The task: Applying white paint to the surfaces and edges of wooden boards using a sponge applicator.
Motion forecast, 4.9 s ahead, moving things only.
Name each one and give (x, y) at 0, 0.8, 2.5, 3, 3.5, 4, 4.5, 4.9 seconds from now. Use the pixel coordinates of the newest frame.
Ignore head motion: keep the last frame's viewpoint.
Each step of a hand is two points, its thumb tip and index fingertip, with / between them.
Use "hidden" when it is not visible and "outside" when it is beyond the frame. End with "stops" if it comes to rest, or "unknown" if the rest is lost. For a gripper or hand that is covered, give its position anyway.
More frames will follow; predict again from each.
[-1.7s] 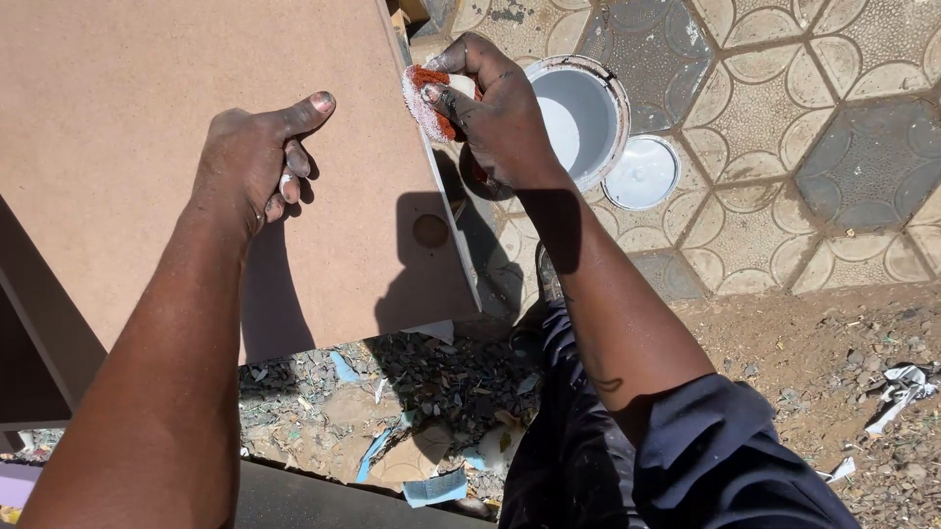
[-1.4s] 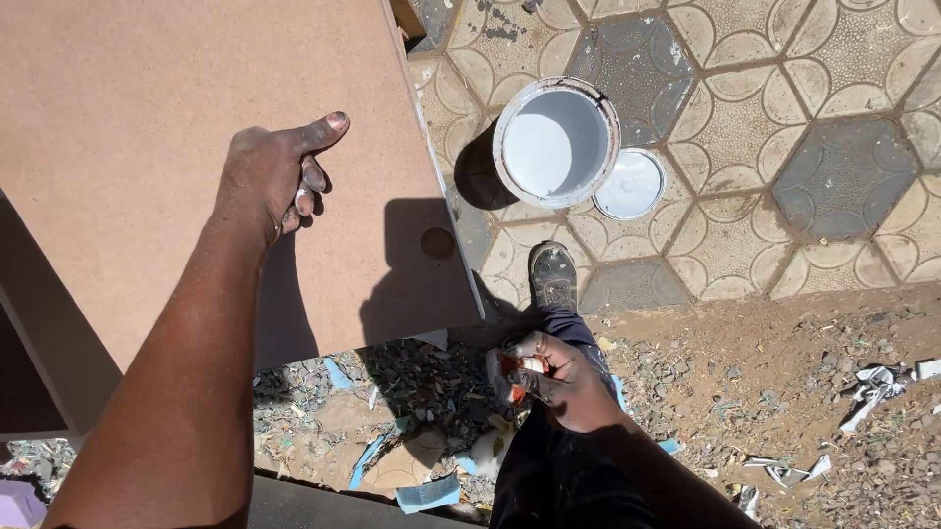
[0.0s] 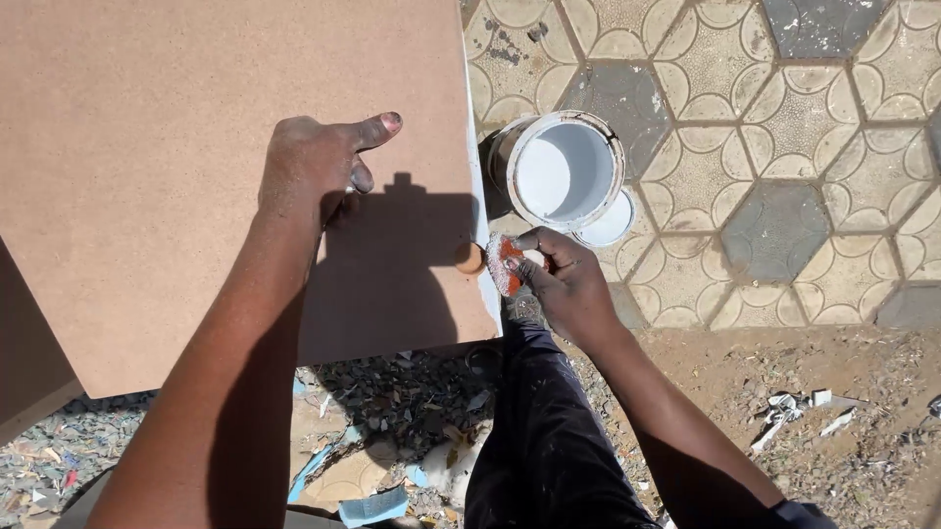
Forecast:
orange paint-soaked sponge applicator: (506, 264) (492, 204) hidden (461, 161) (471, 261) (477, 268) outside outside
left hand: (388, 118)/(366, 168) (403, 113)/(387, 144) (399, 118)/(376, 168) (353, 73)/(351, 164) (352, 59)/(352, 162) outside outside outside
right hand: (518, 255)/(516, 246) (504, 205)/(500, 192) unknown

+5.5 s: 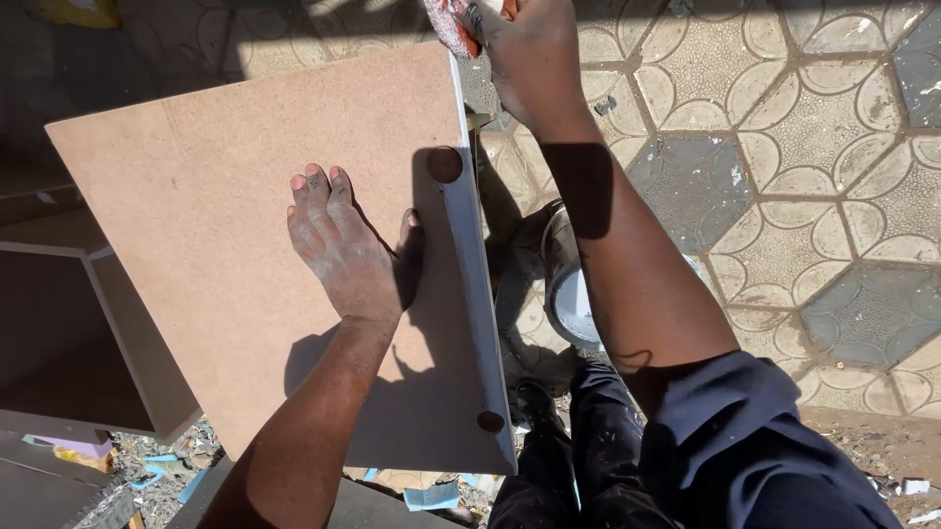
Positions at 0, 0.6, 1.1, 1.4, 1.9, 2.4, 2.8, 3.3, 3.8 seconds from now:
orange paint-soaked sponge applicator: (457, 23) (527, 264) (558, 266) (528, 151) (516, 408) (524, 228) (495, 217) (519, 182) (541, 150)
left hand: (408, 203)/(329, 165) (411, 213)/(338, 175) (446, 267)/(378, 221) (443, 269)/(378, 223) (441, 256)/(380, 216) (441, 246)/(373, 209) (443, 264)/(371, 216) stops
right hand: (476, 53)/(491, 41) (537, 269)/(515, 274) (562, 269)/(564, 234) (531, 150)/(506, 115) (520, 373)/(503, 380) (518, 204)/(513, 192) (517, 224)/(513, 226) (527, 147)/(506, 141) (536, 197)/(509, 178)

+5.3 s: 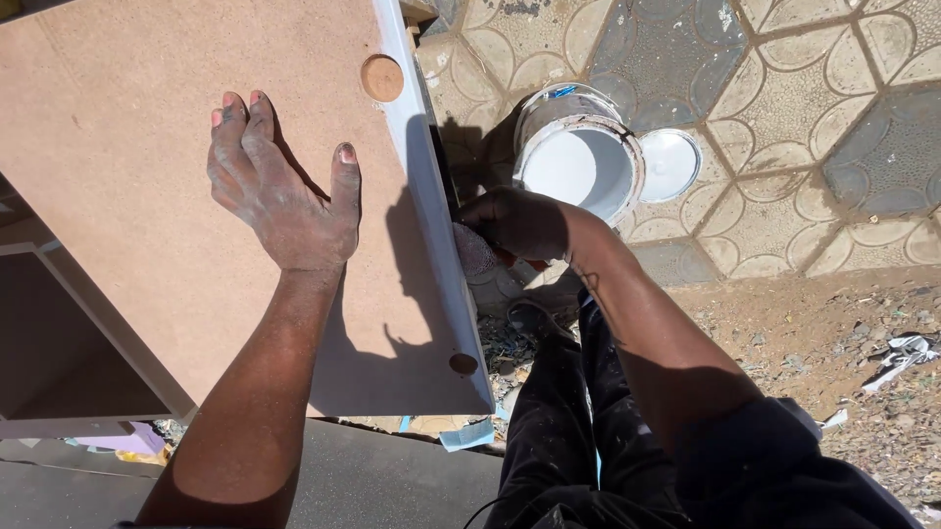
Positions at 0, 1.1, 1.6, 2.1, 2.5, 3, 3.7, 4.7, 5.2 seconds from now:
orange paint-soaked sponge applicator: (476, 251) (512, 432) (507, 351) (493, 350) (507, 326) (509, 370) (489, 435) (548, 195) (545, 169)
right hand: (507, 239)/(453, 233) (523, 425)/(509, 427) (492, 327)/(497, 315) (516, 351)/(504, 308) (522, 319)/(516, 297) (546, 381)/(506, 345) (488, 425)/(489, 420) (555, 212)/(557, 180) (549, 174)/(547, 146)

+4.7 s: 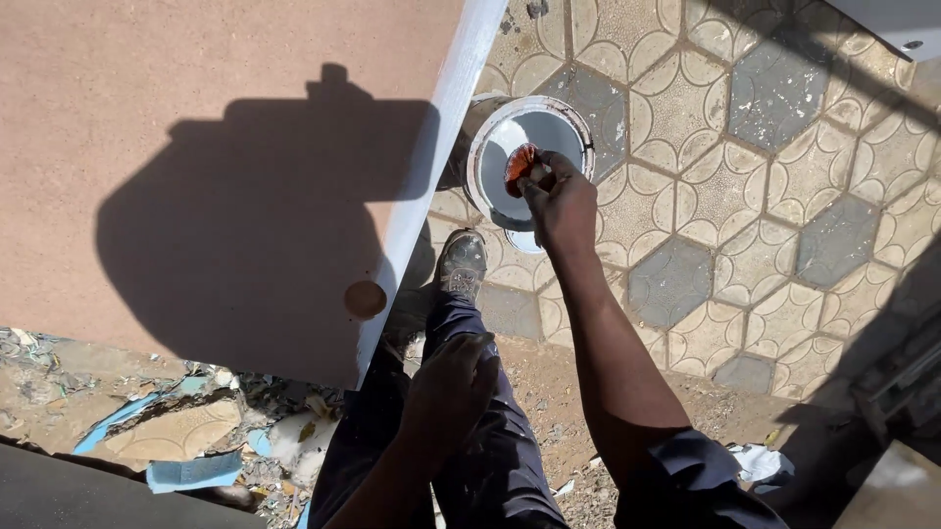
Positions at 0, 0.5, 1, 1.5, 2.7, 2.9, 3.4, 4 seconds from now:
orange paint-soaked sponge applicator: (520, 168) (508, 150) (514, 181) (525, 182) (505, 172) (504, 189) (567, 251) (466, 295)
left hand: (493, 357)/(492, 336) (500, 317)/(486, 299) (482, 215)/(474, 211) (446, 202)/(469, 199) (447, 209)/(469, 203) (445, 212)/(469, 206) (467, 274)/(467, 264) (382, 207)/(386, 245)
right hand: (523, 185)/(532, 158) (514, 155)/(517, 131) (522, 161)/(513, 164) (530, 166)/(525, 174) (521, 166)/(514, 167) (517, 182)/(510, 188) (586, 246)/(552, 255) (481, 292)/(482, 266)

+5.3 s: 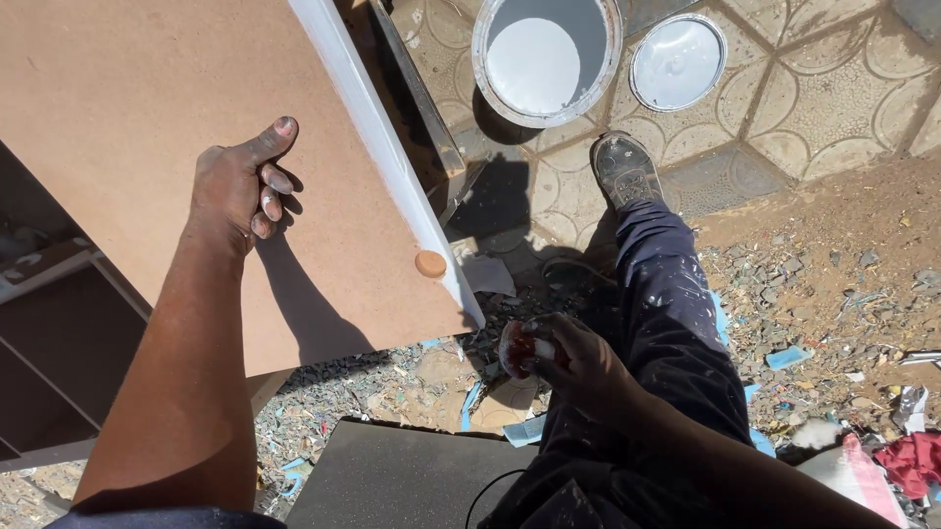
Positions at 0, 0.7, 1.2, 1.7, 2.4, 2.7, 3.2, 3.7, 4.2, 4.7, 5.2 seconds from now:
orange paint-soaked sponge applicator: (519, 348) outside outside outside (307, 142) outside outside outside outside outside (418, 129)
left hand: (296, 121)/(294, 177) (288, 120)/(283, 183) (281, 106)/(263, 169) (263, 99)/(238, 165) (241, 115)/(236, 182) (238, 120)/(237, 190) (219, 143)/(233, 192) (229, 131)/(233, 195) (269, 119)/(240, 190) (277, 114)/(256, 180) (289, 124)/(274, 185)
right hand: (531, 355)/(535, 338) (338, 4)/(344, 2) outside outside (314, 115)/(322, 96) outside unknown

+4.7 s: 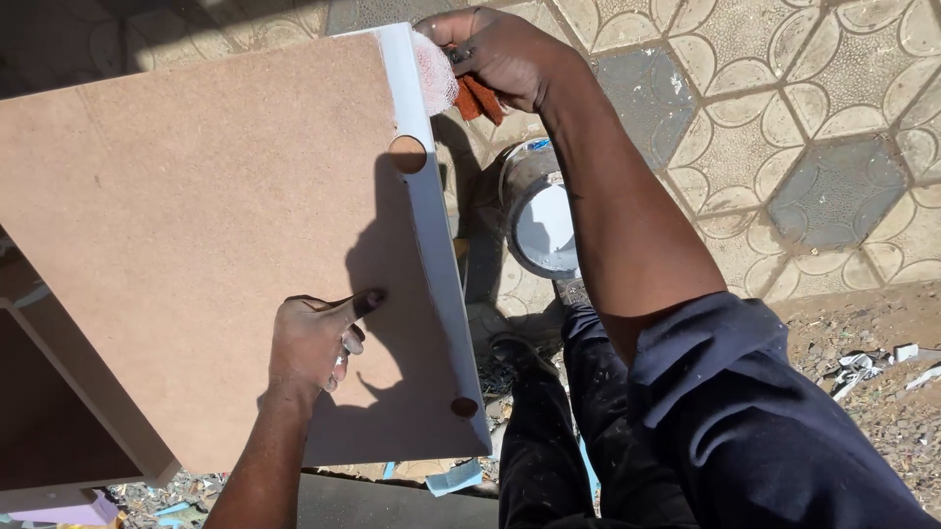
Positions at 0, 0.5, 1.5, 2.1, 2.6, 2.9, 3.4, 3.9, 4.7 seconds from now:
orange paint-soaked sponge applicator: (438, 76) (476, 290) (524, 332) (516, 379) (480, 303) (505, 394) (524, 470) (458, 478) (580, 330)
wooden board with two hinge holes: (243, 264) (243, 264) (243, 264) (243, 264) (243, 264) (243, 264) (243, 264) (297, 265) (257, 313)
left hand: (380, 287)/(355, 346) (386, 293)/(361, 342) (387, 310)/(377, 330) (389, 305)/(375, 335) (390, 307)/(376, 329) (386, 309)/(378, 312) (290, 389)/(303, 408) (244, 445)/(203, 454) (440, 416)/(454, 438)
right hand: (442, 78)/(410, 62) (486, 270)/(459, 274) (532, 334)/(524, 315) (534, 377)/(517, 346) (473, 312)/(448, 298) (528, 382)/(489, 363) (524, 460)/(512, 417) (460, 483)/(474, 411) (585, 336)/(585, 308)

